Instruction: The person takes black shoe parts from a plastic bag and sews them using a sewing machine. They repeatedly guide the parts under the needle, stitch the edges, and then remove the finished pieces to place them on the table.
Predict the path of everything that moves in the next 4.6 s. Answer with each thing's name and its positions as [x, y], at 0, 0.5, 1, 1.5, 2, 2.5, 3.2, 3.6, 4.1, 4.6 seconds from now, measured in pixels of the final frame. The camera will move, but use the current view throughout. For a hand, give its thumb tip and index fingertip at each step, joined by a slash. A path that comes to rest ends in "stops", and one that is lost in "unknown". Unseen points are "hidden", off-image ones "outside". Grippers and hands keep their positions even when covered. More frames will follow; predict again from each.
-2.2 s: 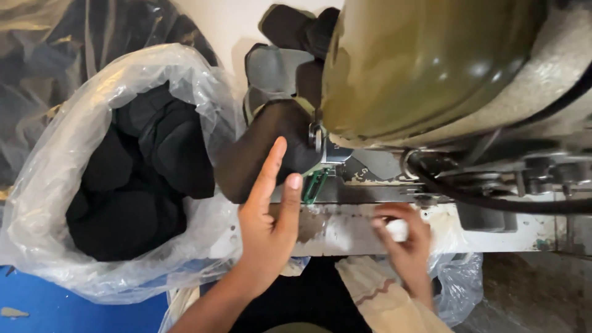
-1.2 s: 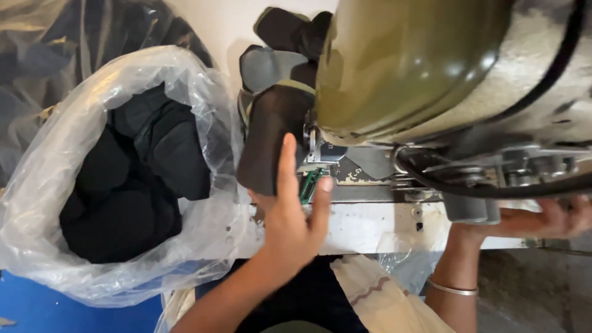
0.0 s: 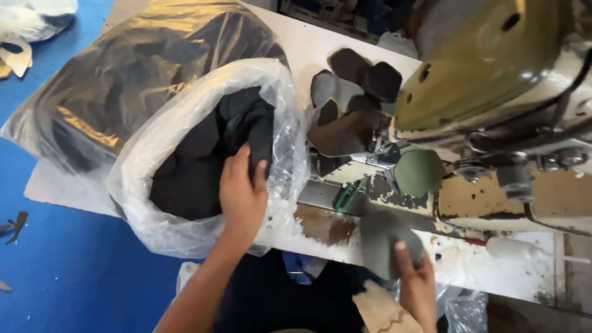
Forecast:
black shoe piece: [260, 139] [302, 295] [321, 272] [320, 255] [316, 259] [317, 258] [323, 256] [324, 248] [343, 175] [343, 144]
green and grey lining piece: [388, 243] [356, 312] [370, 275] [332, 273] [336, 275] [338, 275] [342, 271] [346, 257] [372, 158] [367, 133]
left hand: [264, 165]/[246, 145] [305, 250]/[312, 276] [316, 276]/[318, 247] [315, 270]/[317, 253] [319, 277]/[318, 257] [321, 275]/[321, 257] [325, 272]/[288, 216] [338, 281]/[344, 261] [365, 195]/[365, 161] [348, 170]/[358, 134]
right hand: [401, 247]/[402, 239] [338, 279]/[329, 266] [354, 278]/[372, 264] [354, 286]/[364, 262] [350, 289]/[353, 268] [351, 289]/[349, 270] [355, 284]/[354, 268] [356, 282]/[359, 265] [379, 204]/[384, 186] [517, 221]/[526, 233]

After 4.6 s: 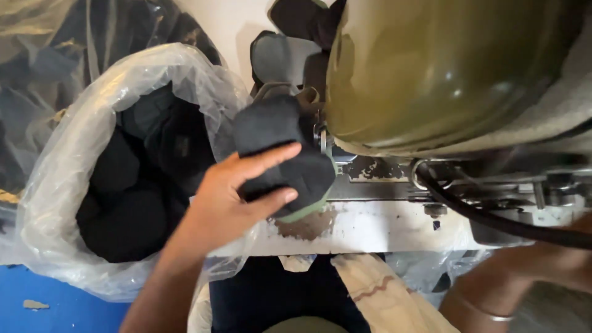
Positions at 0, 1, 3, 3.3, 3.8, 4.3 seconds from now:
black shoe piece: [282, 155] [265, 145] [269, 176] [277, 157] [271, 128] [266, 145]
green and grey lining piece: [289, 165] [274, 152] [271, 164] [277, 147] hidden hidden
left hand: [290, 197]/[292, 147] [279, 186]/[285, 132] [333, 200]/[288, 160] [344, 197]/[300, 157] [282, 178]/[276, 150] [251, 259]/[251, 254]
right hand: [527, 203]/[540, 215] [337, 232]/[343, 224] outside [566, 172]/outside [475, 165]/[514, 152] [445, 150]/[458, 149]

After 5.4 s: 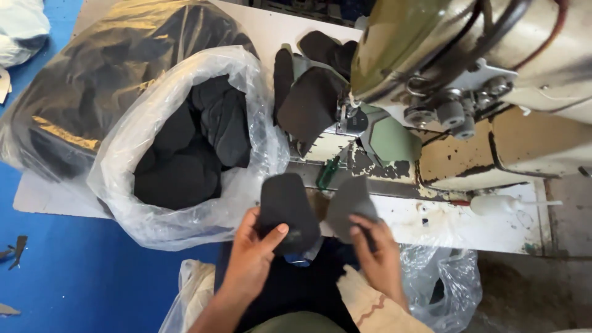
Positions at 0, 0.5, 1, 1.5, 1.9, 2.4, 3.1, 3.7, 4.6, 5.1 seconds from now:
black shoe piece with label: [288, 213] [323, 252] [307, 278] [368, 228] [279, 223] [262, 187] [257, 198] [324, 240] [318, 237] [303, 239]
green and grey lining piece: [352, 208] [323, 249] [308, 253] [298, 231] [287, 212] [268, 174] [267, 185] [341, 235] [330, 233] [305, 233]
left hand: [281, 226]/[276, 209] [310, 254]/[316, 239] [303, 254]/[302, 237] [296, 239]/[296, 224] [282, 218]/[280, 207] [267, 179]/[264, 171] [263, 190]/[260, 179] [336, 234]/[335, 217] [329, 234]/[328, 215] [296, 232]/[296, 211]
right hand: [355, 233]/[357, 222] [326, 278]/[328, 249] [327, 301]/[311, 282] [358, 253]/[366, 242] [331, 258]/[334, 239] [360, 227]/[365, 214] [371, 235]/[373, 224] [368, 268]/[378, 247] [366, 256]/[370, 252] [343, 258]/[345, 236]

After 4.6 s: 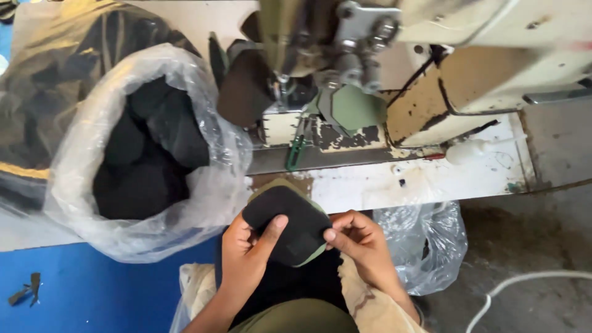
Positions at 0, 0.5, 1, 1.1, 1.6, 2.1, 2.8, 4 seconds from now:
black shoe piece with label: [286, 225] [259, 229] [279, 199] [276, 191] [262, 121] [252, 97] [241, 86] [234, 99]
green and grey lining piece: [289, 219] [263, 224] [285, 203] [282, 194] [268, 128] [257, 107] [244, 97] [242, 104]
left hand: [282, 221]/[281, 202] [248, 225]/[248, 204] [287, 229]/[286, 208] [289, 218]/[289, 197] [275, 138]/[261, 101] [260, 135]/[260, 99] [241, 113]/[258, 84] [267, 119]/[255, 95]
right hand: [331, 235]/[334, 230] [306, 242]/[305, 220] [322, 222]/[322, 206] [319, 213]/[319, 198] [305, 138]/[312, 121] [504, 131]/[519, 127] [330, 189]/[333, 182] [310, 186]/[315, 182]

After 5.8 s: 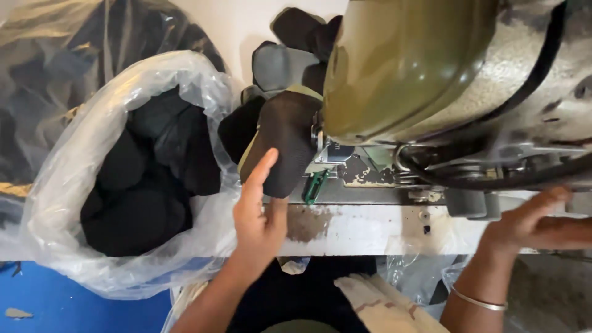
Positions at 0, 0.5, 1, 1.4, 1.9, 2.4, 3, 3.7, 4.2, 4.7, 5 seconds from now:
black shoe piece with label: [281, 143] [278, 112] [282, 117] stops
green and grey lining piece: hidden hidden hidden hidden [302, 233] [322, 236] [309, 258] [291, 269] [288, 271] [296, 272] [294, 261]
black shoe piece: hidden hidden [192, 144] [192, 144] [192, 144] [206, 142] [260, 205] [285, 250] [283, 253] [290, 248] [289, 243]
left hand: [283, 186]/[269, 152] [247, 127]/[266, 100] [280, 116]/[292, 112] [283, 122]/[289, 112] [293, 251]/[293, 230] [201, 209]/[162, 193] [233, 271]/[236, 253] [281, 287]/[281, 264] [280, 287]/[273, 257] [287, 294]/[257, 249] [308, 296]/[309, 277]
right hand: [552, 195]/[561, 193] [458, 194]/[483, 185] [393, 163]/[397, 153] [410, 164]/[414, 155] [325, 265]/[331, 247] [327, 257]/[339, 232] [332, 274]/[323, 257] [323, 289]/[322, 280] [324, 291]/[327, 264] [327, 286]/[329, 265] [331, 283]/[334, 261]

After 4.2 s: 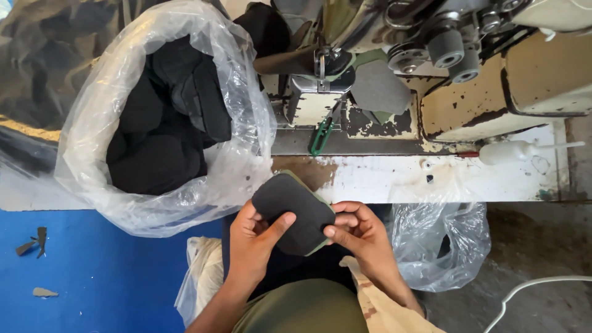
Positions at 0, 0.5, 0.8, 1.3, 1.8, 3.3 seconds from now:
green and grey lining piece: [297, 210] [304, 209] [302, 198] [305, 98] [286, 68] [279, 92]
black shoe piece: [292, 214] [300, 209] [298, 203] [299, 120] [286, 98] [268, 125]
left hand: [290, 218]/[282, 194] [296, 222]/[268, 183] [315, 222]/[316, 204] [319, 114]/[310, 75] [286, 90]/[299, 58] [304, 113]/[295, 83]
right hand: [331, 230]/[333, 208] [334, 228]/[335, 210] [337, 223]/[340, 204] [342, 124]/[354, 105] [522, 141]/[550, 128] [346, 175]/[352, 170]

